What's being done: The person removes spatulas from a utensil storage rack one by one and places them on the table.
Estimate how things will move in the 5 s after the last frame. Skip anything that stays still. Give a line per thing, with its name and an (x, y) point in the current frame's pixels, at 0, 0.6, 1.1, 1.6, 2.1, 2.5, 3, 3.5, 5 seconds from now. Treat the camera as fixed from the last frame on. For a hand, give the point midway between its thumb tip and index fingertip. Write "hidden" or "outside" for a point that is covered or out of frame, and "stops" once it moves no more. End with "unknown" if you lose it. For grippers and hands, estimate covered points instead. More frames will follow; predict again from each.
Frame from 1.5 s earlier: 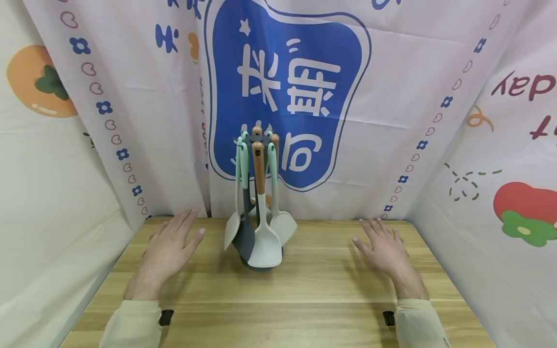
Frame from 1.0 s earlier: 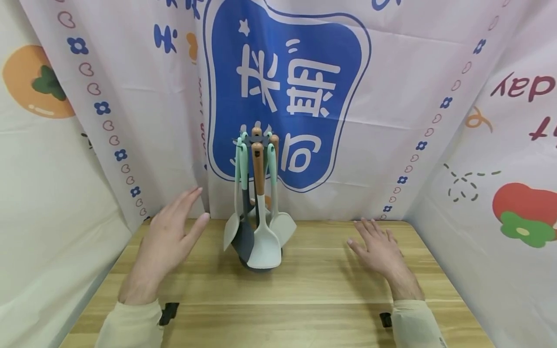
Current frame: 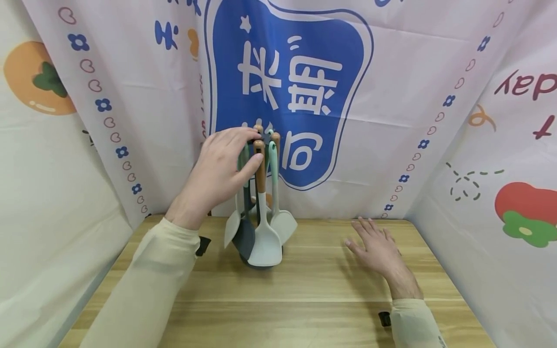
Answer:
white spatula with mint handle: (276, 199) (276, 199) (276, 199) (276, 199) (274, 198) (273, 197) (273, 197) (280, 195) (362, 200)
right hand: (342, 231) (337, 230) (321, 224) (294, 216) (275, 208) (268, 204) (267, 203) (273, 202) (349, 207)

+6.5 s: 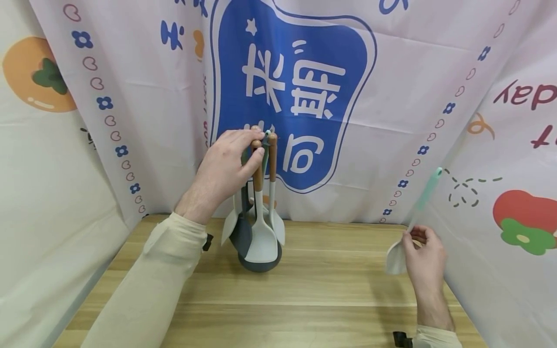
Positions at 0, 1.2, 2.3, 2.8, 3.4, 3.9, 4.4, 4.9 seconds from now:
white spatula with mint handle: (413, 222) (410, 237) (405, 256) (403, 260) (402, 265) (400, 269) stops
right hand: (400, 230) (400, 244) (399, 260) (397, 264) (395, 267) (394, 269) (394, 254) (388, 244)

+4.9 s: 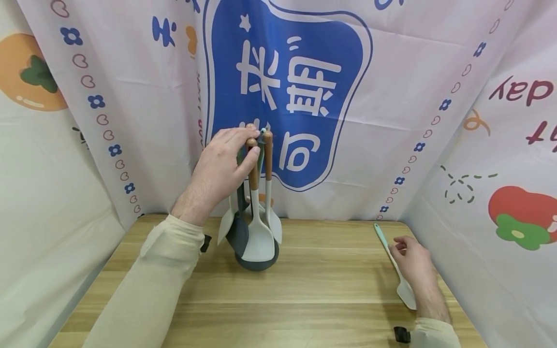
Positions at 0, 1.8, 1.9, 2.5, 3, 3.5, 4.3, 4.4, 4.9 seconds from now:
right hand: (385, 241) (300, 211) (296, 211) (266, 215) (248, 213) stops

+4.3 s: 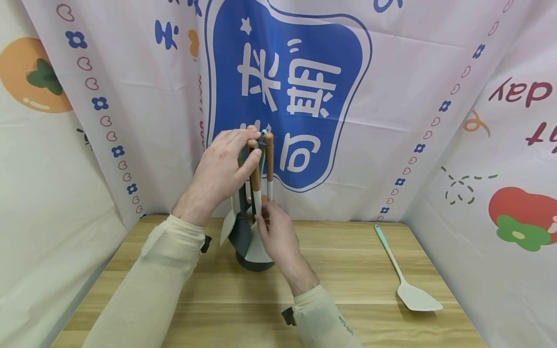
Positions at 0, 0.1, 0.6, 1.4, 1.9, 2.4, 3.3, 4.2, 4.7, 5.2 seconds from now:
white spatula with wooden handle: (259, 205) (259, 205) (259, 205) (273, 203) (292, 205) (315, 206) (339, 220) (361, 234) (371, 245) (375, 253)
right hand: (249, 213) (250, 212) (251, 212) (265, 211) (282, 212) (304, 214) (331, 226) (350, 239) (360, 249) (365, 255)

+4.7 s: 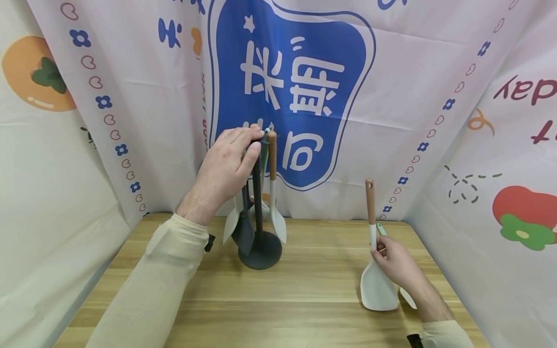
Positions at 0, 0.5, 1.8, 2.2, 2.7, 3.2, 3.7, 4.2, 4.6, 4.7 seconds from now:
white spatula with wooden handle: (373, 244) (377, 252) (375, 257) (374, 259) (373, 259) stops
right hand: (363, 248) (368, 254) (366, 258) (366, 259) (366, 260) (366, 263) stops

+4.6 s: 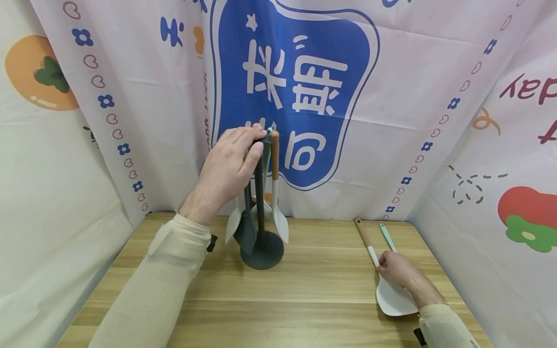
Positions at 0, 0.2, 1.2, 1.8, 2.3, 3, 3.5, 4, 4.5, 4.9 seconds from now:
right hand: (370, 267) (370, 266) (344, 242) (321, 225) (306, 214) (280, 213) (257, 212) (241, 210) stops

